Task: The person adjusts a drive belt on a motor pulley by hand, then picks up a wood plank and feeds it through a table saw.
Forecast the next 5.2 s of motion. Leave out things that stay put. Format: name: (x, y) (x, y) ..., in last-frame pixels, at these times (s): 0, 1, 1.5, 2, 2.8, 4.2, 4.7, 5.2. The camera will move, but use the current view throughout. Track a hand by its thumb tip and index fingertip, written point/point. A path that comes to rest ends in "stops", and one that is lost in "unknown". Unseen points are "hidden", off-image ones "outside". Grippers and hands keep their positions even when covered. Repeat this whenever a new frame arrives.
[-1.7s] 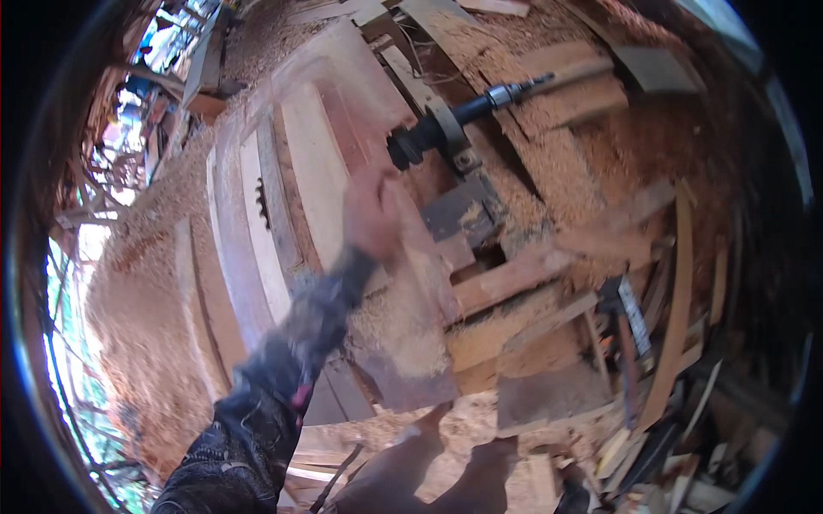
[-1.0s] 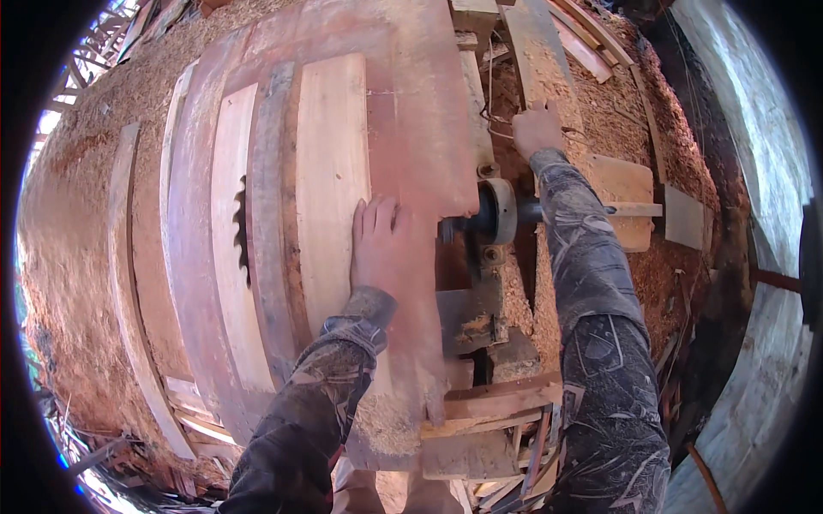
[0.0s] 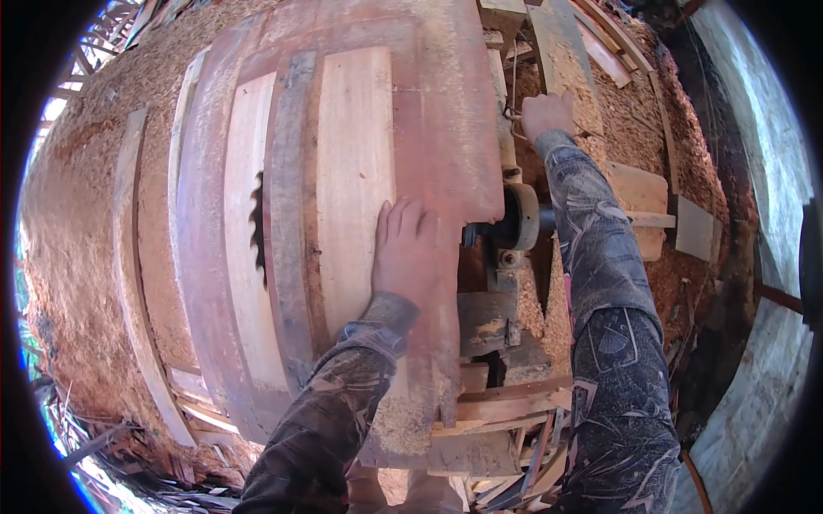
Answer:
long pale wood plank: hidden hidden hidden (527, 508) (527, 508) outside outside outside
left hand: (432, 244)/(431, 214) (436, 247)/(435, 215) (421, 221)/(430, 199) (484, 399)/(487, 383) (350, 456)/(345, 448) outside outside outside
right hand: (534, 109)/(533, 116) (529, 112)/(530, 114) (670, 216)/(701, 192) outside outside outside outside outside

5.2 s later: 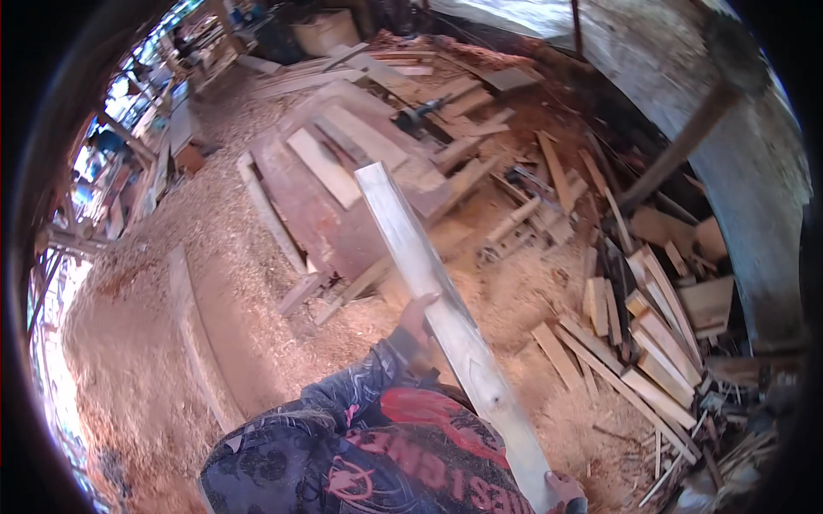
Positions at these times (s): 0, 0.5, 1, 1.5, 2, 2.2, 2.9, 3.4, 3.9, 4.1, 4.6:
long pale wood plank: (450, 324) (437, 269) (435, 272) (424, 264) (425, 264) (422, 260) (406, 243) (388, 229) (372, 211) (367, 204) (355, 191)
left hand: (435, 294)/(440, 290) (418, 232)/(405, 239) (384, 219)/(380, 223) (378, 213)/(370, 219) (372, 210)/(366, 214) (372, 208)/(366, 214) (362, 193)/(355, 200) (346, 181)/(342, 189) (335, 168)/(332, 175) (329, 161)/(326, 168) (320, 151)/(318, 159)
right hand: (542, 488)/(550, 469) (555, 377)/(556, 390) (545, 365)/(545, 382) (531, 360)/(529, 377) (530, 353)/(528, 370) (529, 351)/(526, 368) (510, 340)/(511, 356) (489, 317)/(490, 336) (470, 297)/(472, 317) (462, 289)/(463, 308) (442, 263)/(442, 283)

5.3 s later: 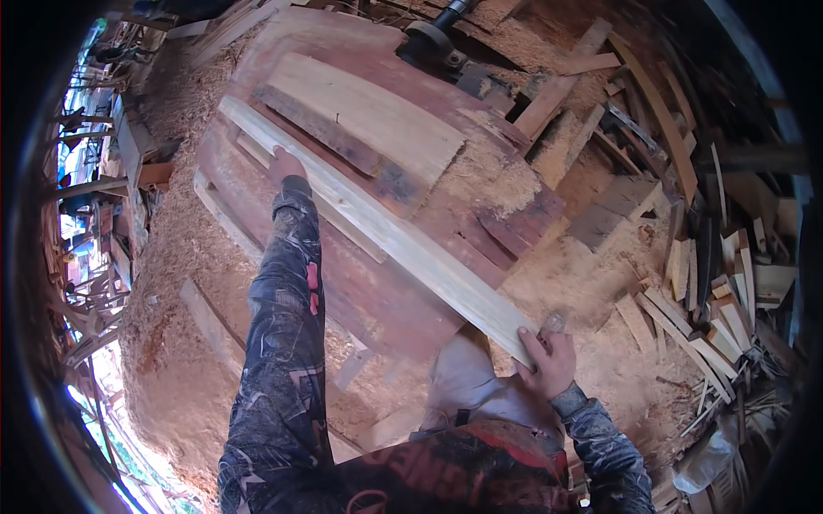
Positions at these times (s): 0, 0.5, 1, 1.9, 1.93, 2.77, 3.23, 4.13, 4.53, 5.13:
long pale wood plank: (363, 213) (343, 200) (356, 185) (288, 159) (284, 157) (259, 135) (248, 124) (212, 116) (216, 108) (146, 192)
left hand: (275, 144)/(280, 153) (257, 135)/(261, 140) (286, 160)/(294, 160) (300, 169)/(301, 175) (298, 167)/(299, 175) (264, 139)/(269, 146) (282, 150)/(280, 157) (284, 232)/(269, 230) (293, 239)/(277, 232) (288, 247)/(276, 239)
right hand: (519, 364)/(526, 328) (495, 339)/(491, 311) (467, 311)/(458, 278) (396, 263)/(385, 228) (393, 261)/(381, 225) (335, 200)/(327, 172) (315, 180)/(307, 151) (258, 136)/(252, 110) (236, 113)/(239, 93) (145, 185)/(151, 173)

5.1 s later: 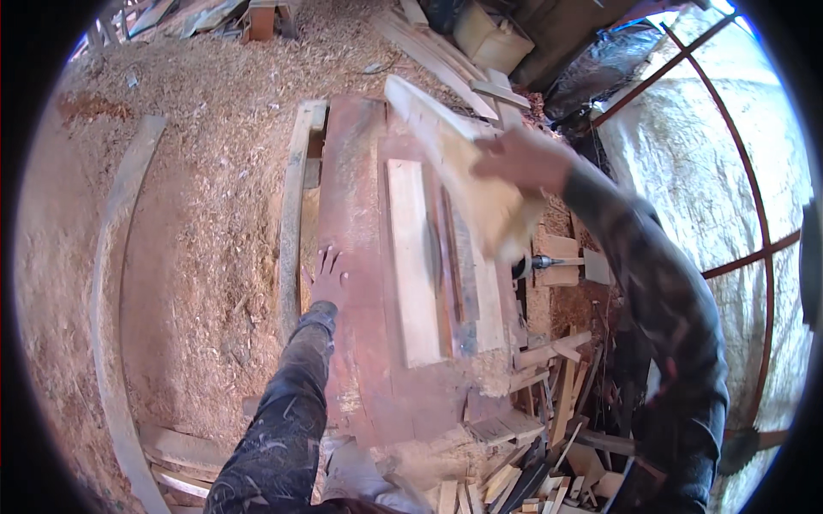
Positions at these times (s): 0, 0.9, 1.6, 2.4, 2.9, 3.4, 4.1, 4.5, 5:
long pale wood plank: (453, 154) (479, 504) outside outside outside outside (453, 456) (458, 444) (450, 426)
left hand: (344, 273)/(340, 255) (441, 500)/(459, 461) outside outside/(482, 502) (420, 463)/(432, 457) (421, 470)/(432, 462) (458, 440)/(424, 427) (468, 430)/(436, 413) (463, 410)/(431, 390)
right hand: (483, 175)/(475, 162) outside outside outside outside outside outside outside outside

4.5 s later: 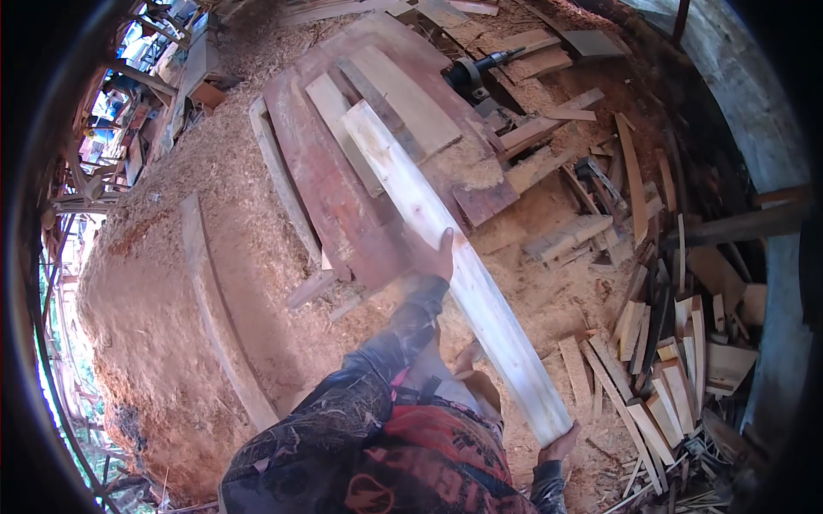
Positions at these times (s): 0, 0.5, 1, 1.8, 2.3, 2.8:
long pale wood plank: (457, 257) (438, 240) (406, 192) (380, 151) (364, 126) (348, 96)
left hand: (449, 233)/(403, 227) (433, 214)/(390, 210) (399, 162)/(360, 162) (365, 112)/(335, 118) (345, 85)/(318, 91) (365, 118)/(336, 119)
right hand: (579, 422)/(563, 415) (566, 410)/(552, 402) (538, 362)/(523, 358) (447, 280)/(461, 244) (408, 223)/(422, 190) (373, 169)/(389, 140)

